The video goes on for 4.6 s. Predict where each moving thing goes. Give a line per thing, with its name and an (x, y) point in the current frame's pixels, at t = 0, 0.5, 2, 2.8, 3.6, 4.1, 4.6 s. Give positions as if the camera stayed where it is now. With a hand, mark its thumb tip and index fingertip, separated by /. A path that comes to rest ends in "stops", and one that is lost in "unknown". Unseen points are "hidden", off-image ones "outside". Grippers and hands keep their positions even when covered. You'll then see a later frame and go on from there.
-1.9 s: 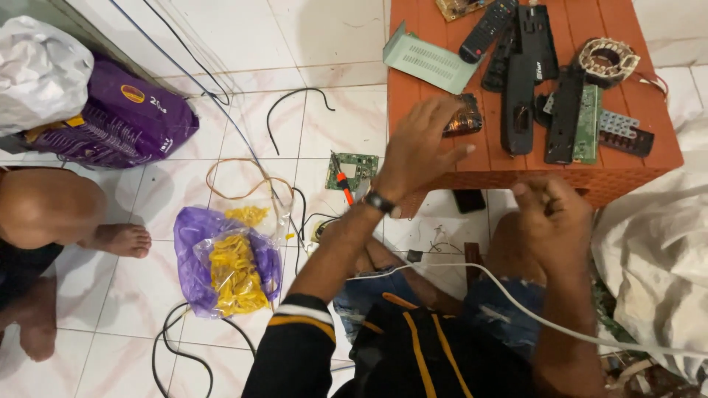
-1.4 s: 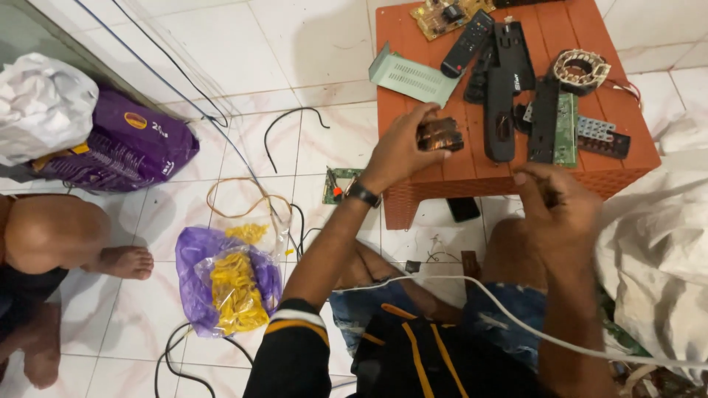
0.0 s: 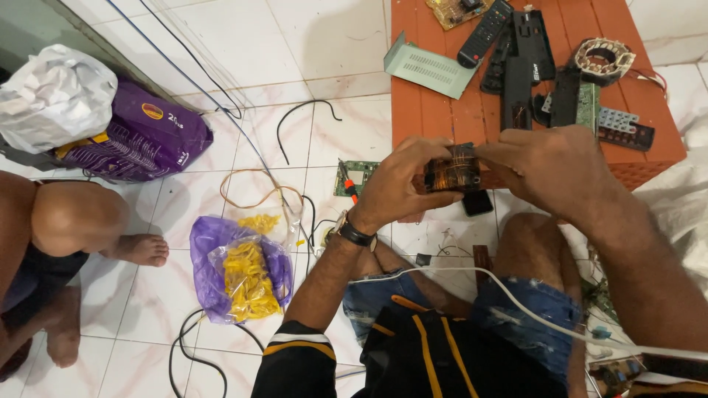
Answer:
small black transformer core wound with copper wire: (452, 169) (440, 144) (455, 243) (409, 241) (420, 216) (425, 213) (448, 205)
left hand: (455, 199)/(450, 156) (430, 164)/(421, 149) (422, 205)/(453, 220) (400, 192)/(413, 218) (385, 187)/(411, 197) (388, 189)/(423, 201) (433, 218)/(426, 205)
right hand: (496, 157)/(484, 147) (480, 168)/(473, 154) (445, 227)/(441, 221) (440, 222)/(440, 231) (420, 251)/(410, 250) (416, 253)/(409, 253) (458, 228)/(448, 232)

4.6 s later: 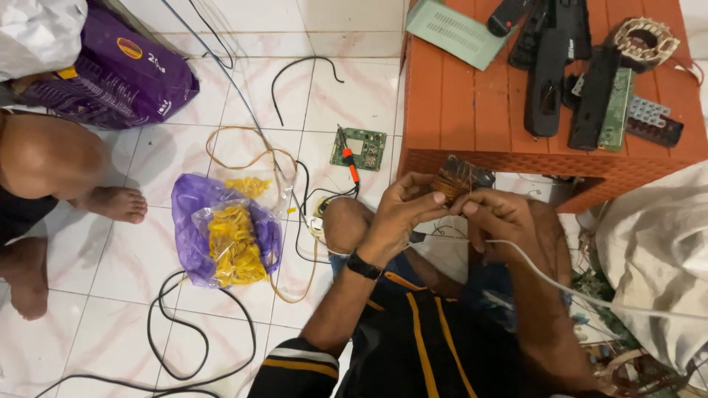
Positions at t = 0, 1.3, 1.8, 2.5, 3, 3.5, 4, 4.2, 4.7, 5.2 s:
small black transformer core wound with copper wire: (462, 180) (455, 194) (444, 171) (468, 184) (464, 141) (463, 96) (492, 130) (479, 113) (466, 90) (459, 78)
left hand: (445, 194)/(437, 179) (443, 210)/(439, 177) (436, 178)/(426, 162) (457, 193)/(448, 165) (453, 157)/(457, 124) (455, 105)/(444, 82) (479, 138)/(471, 103) (462, 130)/(462, 95) (454, 105)/(449, 74) (451, 84)/(442, 67)
right hand: (470, 206)/(459, 209) (499, 161)/(490, 163) (446, 217)/(435, 218) (486, 190)/(471, 178) (496, 121)/(494, 127) (469, 151)/(460, 157) (500, 105)/(496, 111) (511, 86)/(508, 93) (499, 78)/(495, 86) (461, 130)/(453, 139)

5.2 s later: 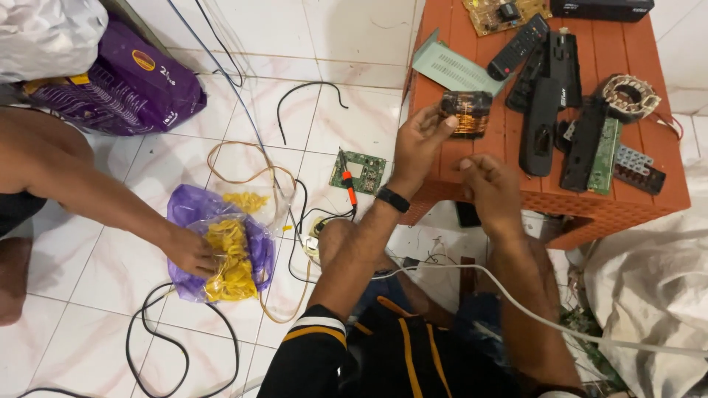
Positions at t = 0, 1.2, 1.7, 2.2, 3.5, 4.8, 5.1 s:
small black transformer core wound with copper wire: (466, 114) (463, 106) (483, 137) (455, 125) (472, 135) (474, 148) (470, 150)
left hand: (458, 119)/(451, 103) (451, 104)/(451, 104) (475, 141)/(473, 117) (444, 130)/(440, 116) (456, 149)/(453, 117) (467, 163)/(475, 143) (467, 168)/(465, 128)
right hand: (465, 161)/(456, 169) (462, 168)/(454, 180) (500, 124)/(493, 130) (490, 153)/(490, 166) (508, 126)/(507, 137) (480, 161)/(491, 149) (485, 162)/(495, 150)

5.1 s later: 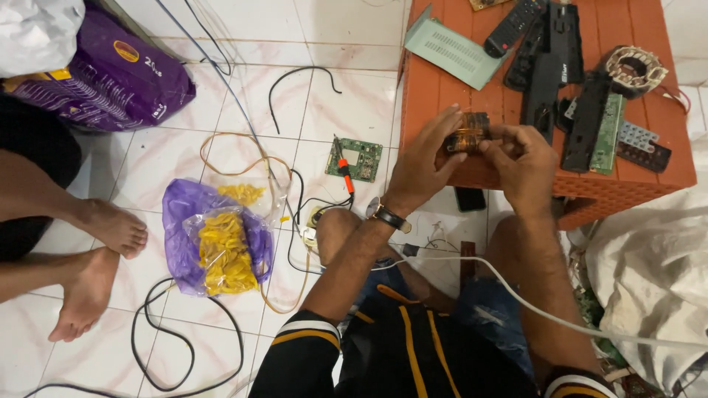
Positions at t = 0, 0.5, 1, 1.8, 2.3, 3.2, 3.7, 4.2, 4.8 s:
small black transformer core wound with copper wire: (468, 133) (472, 132) (471, 135) (481, 130) (484, 135) (472, 143) stops
left hand: (464, 151)/(462, 110) (461, 147)/(458, 108) (461, 145)/(465, 115) (485, 140)/(482, 127) (491, 118)/(487, 112) (506, 115)/(503, 114) (495, 124)/(488, 125) (488, 125)/(487, 128) (487, 114)/(498, 107)
right hand: (483, 144)/(494, 131) (471, 135)/(477, 110) (488, 134)/(488, 128) (496, 133)/(496, 126) (500, 130)/(500, 127) (498, 137)/(496, 129) (495, 133)/(488, 126) (499, 135)/(488, 122) (496, 132)/(498, 128)

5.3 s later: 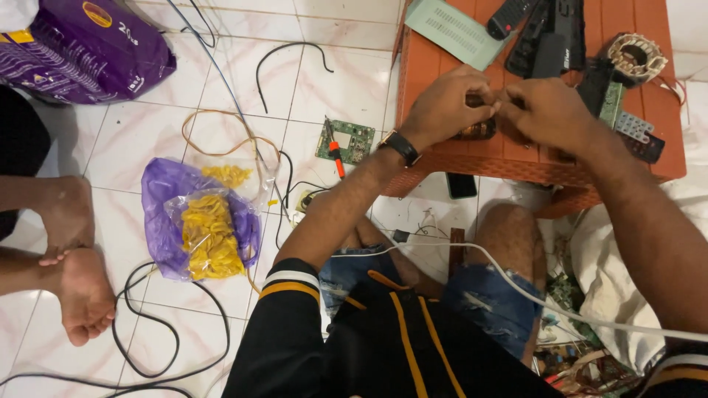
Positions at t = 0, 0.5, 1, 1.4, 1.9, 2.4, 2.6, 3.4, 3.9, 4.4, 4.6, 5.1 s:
small black transformer core wound with copper wire: (476, 122) (478, 120) (483, 117) (483, 119) (482, 120) (482, 120) (482, 117) (477, 96) (490, 93) (482, 105) (479, 101) (456, 84)
left hand: (496, 110)/(485, 109) (494, 111)/(491, 104) (493, 114)/(492, 106) (500, 108)/(495, 110) (495, 109)/(496, 103) (497, 110)/(493, 110) (492, 107)/(492, 89) (451, 111)/(460, 72) (459, 118)/(470, 85) (463, 113)/(470, 87) (465, 116)/(465, 77) (467, 144)/(476, 119)
right hand: (506, 108)/(512, 112) (505, 104)/(506, 123) (504, 105)/(510, 123) (513, 98)/(516, 121) (512, 113)/(502, 91) (511, 107)/(516, 110) (507, 106)/(517, 107) (502, 101)/(502, 89) (520, 95)/(527, 87) (499, 82)/(496, 76) (496, 78)/(500, 74) (484, 86)/(480, 72)

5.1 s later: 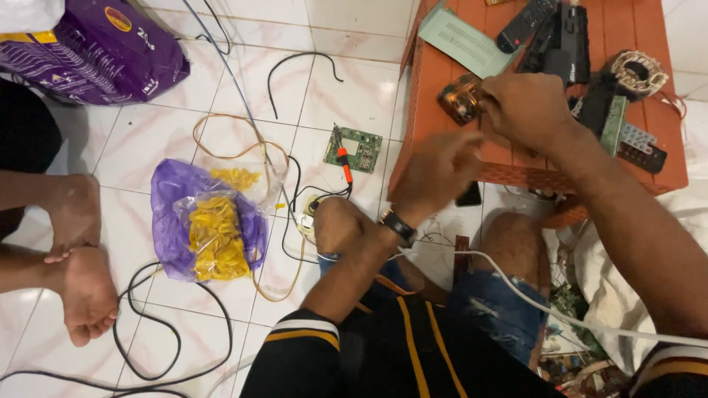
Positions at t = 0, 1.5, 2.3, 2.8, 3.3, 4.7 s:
small black transformer core wound with copper wire: (462, 99) (485, 98) (489, 92) (490, 104) (484, 97) (489, 86)
left hand: (473, 157)/(483, 133) (464, 105)/(483, 65) (465, 116)/(471, 78) (473, 112)/(488, 83) (488, 143)/(487, 116) (487, 127)/(514, 115)
right hand: (490, 101)/(485, 88) (496, 93)/(499, 84) (512, 92)/(516, 86) (510, 87)/(516, 81) (491, 86)/(497, 79) (501, 76)/(508, 71)

